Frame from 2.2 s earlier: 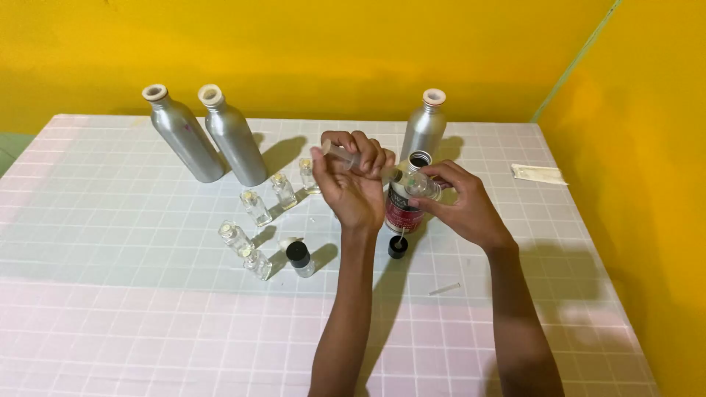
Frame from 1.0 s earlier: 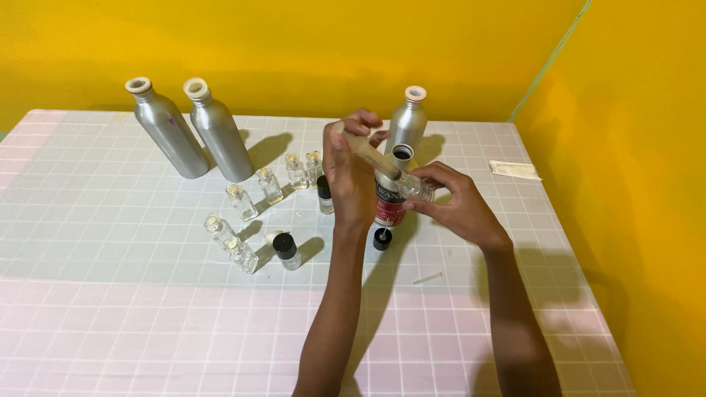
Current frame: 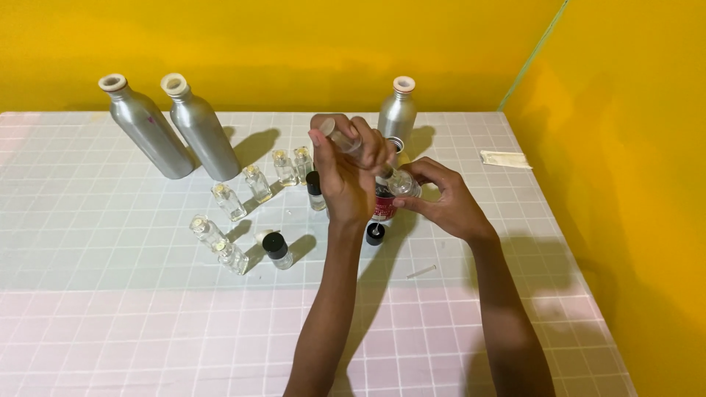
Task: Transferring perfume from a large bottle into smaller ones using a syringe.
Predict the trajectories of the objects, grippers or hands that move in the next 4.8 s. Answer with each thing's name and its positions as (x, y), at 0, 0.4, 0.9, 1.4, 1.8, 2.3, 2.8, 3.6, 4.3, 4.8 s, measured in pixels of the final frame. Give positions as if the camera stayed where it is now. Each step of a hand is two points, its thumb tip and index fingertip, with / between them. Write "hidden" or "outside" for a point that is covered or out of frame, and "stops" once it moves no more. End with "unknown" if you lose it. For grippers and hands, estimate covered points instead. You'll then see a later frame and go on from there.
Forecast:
clear plastic syringe: (356, 149) (337, 149) (340, 138) (339, 142) (342, 142) (326, 146) (324, 158) (321, 158) (325, 158) (326, 160)
small uncapped clear glass bottle: (404, 185) (405, 186) (415, 178) (413, 177) (410, 177) (412, 173) (409, 177) (411, 176) (416, 175) (419, 172)
left hand: (302, 135)/(348, 134) (255, 176)/(311, 116) (301, 127)/(316, 117) (268, 153)/(314, 103) (319, 132)/(321, 123) (238, 171)/(302, 152) (258, 146)/(293, 168) (261, 143)/(291, 167) (269, 141)/(297, 163) (269, 146)/(296, 168)
right hand: (396, 205)/(397, 177) (396, 205)/(398, 177) (402, 197)/(406, 167) (399, 195)/(404, 167) (396, 196)/(399, 164) (398, 193)/(402, 162) (395, 193)/(399, 165) (398, 194)/(400, 165) (400, 195)/(405, 164) (402, 188)/(408, 157)

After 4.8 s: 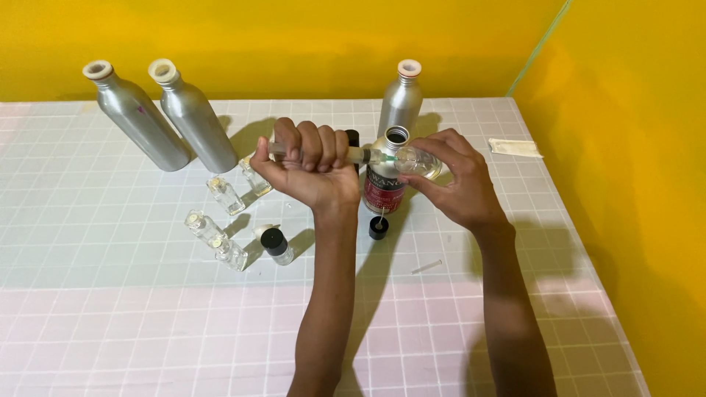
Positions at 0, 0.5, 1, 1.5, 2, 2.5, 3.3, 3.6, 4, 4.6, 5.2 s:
small uncapped clear glass bottle: (419, 163) (422, 163) (417, 164) (411, 162) (416, 164) (410, 154) stops
left hand: (259, 138)/(289, 161) (266, 137)/(290, 158) (260, 142)/(286, 162) (249, 146)/(275, 165) (261, 142)/(285, 161) (264, 139)/(289, 158) (259, 144)/(290, 160) (249, 145)/(281, 160) stops
right hand: (401, 181)/(407, 147) (405, 182)/(412, 148) (399, 182)/(408, 149) (396, 178)/(400, 145) (419, 175)/(426, 146) (433, 142)/(410, 138) (436, 135)/(410, 138) stops

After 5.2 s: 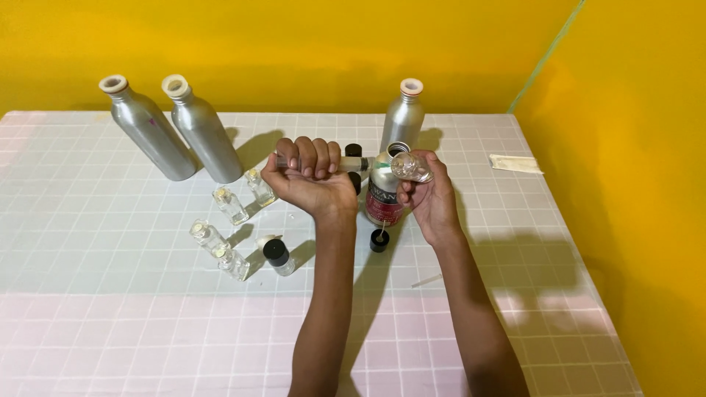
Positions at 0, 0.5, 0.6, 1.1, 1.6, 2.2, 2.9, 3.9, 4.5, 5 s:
left hand: (271, 154)/(290, 171) (272, 151)/(294, 170) (277, 150)/(300, 171) (287, 160)/(306, 175) (271, 159)/(290, 173) (273, 160)/(293, 176) (281, 157)/(300, 174) (288, 160)/(305, 174) (280, 157)/(288, 146) (286, 155)/(289, 146)

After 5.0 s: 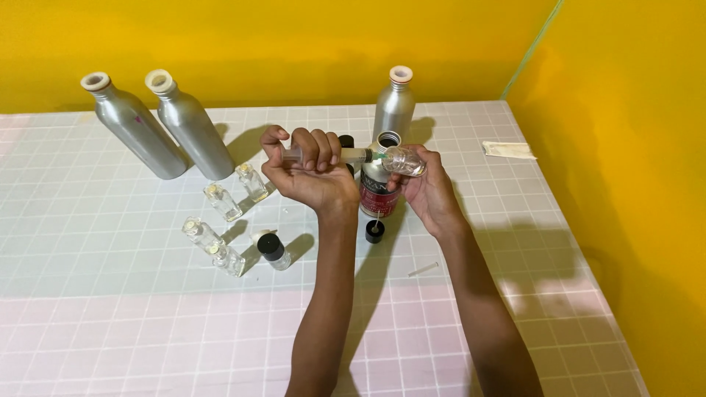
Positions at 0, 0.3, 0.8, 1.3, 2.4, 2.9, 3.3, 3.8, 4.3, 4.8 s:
clear plastic syringe: (325, 156) (327, 157) (326, 155) (348, 130) (442, 197) (435, 184) (436, 185) (430, 183) (435, 191) (353, 192)
small uncapped clear glass bottle: (404, 162) (406, 163) (408, 163) (406, 159) (431, 214) hidden hidden hidden hidden hidden
left hand: (275, 148)/(278, 138) (275, 148)/(278, 140) (274, 144)/(272, 138) (315, 120)/(324, 99) (445, 207)/(442, 189) (428, 203)/(431, 194) (431, 204)/(431, 196) (426, 208)/(430, 200) (436, 212)/(433, 219) (376, 206)/(379, 213)
right hand: (421, 146)/(401, 145) (423, 145)/(401, 144) (428, 147)/(405, 145) (424, 154)/(405, 143) (424, 219)/(432, 212) (416, 236)/(419, 209) (439, 177)/(440, 186) (426, 193)/(433, 190) (428, 192)/(434, 193) (428, 175)/(432, 189)

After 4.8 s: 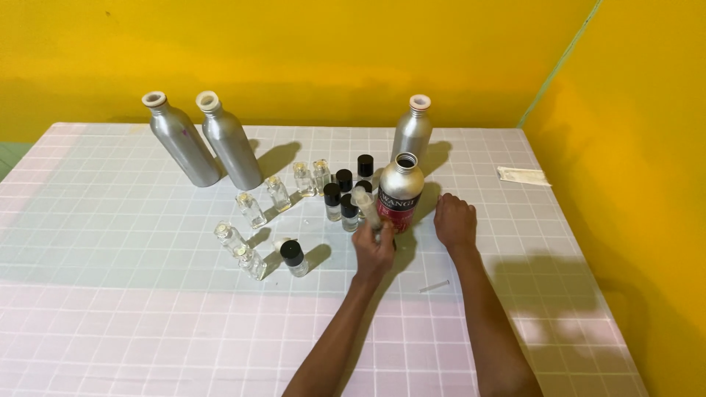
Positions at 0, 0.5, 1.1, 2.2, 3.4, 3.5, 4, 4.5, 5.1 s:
clear plastic syringe: (367, 208) (346, 207) (371, 197) (384, 201) (380, 100) (382, 108) (397, 113) (406, 127) (406, 143)
left hand: (389, 222)/(391, 229) (371, 216)/(378, 223) (380, 216)/(385, 224) (391, 213)/(386, 215) (404, 123)/(396, 93) (401, 134)/(380, 85) (404, 121)/(410, 111) (408, 119)/(419, 115) (413, 143)/(418, 134)
right hand: (440, 196)/(444, 210) (441, 195)/(443, 207) (446, 208)/(445, 184) stops

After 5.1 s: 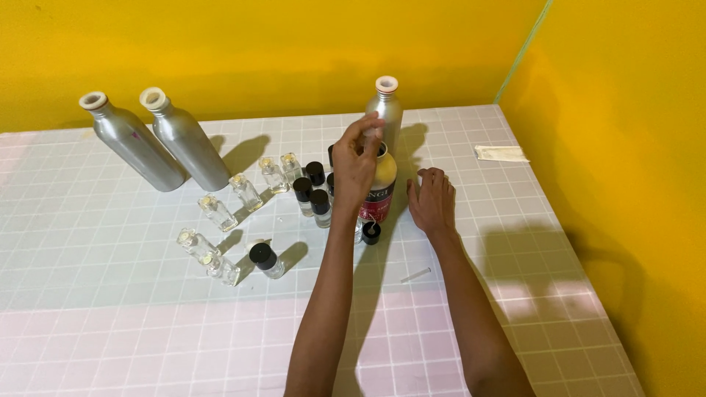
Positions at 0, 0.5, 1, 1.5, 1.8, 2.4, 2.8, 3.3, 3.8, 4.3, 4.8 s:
clear plastic syringe: (373, 135) (373, 139) (370, 142) (366, 126) (369, 126) (369, 126) (367, 119) (370, 122) (367, 118) (364, 117) (367, 106)
left hand: (379, 134)/(384, 123) (379, 141)/(387, 127) (381, 141)/(369, 140) (372, 119)/(377, 120) (370, 124)/(381, 123) (365, 121)/(381, 111) (359, 115)/(381, 118) (366, 118)/(379, 107) (364, 113)/(375, 105) (359, 116)/(378, 114) (362, 99)/(382, 109)

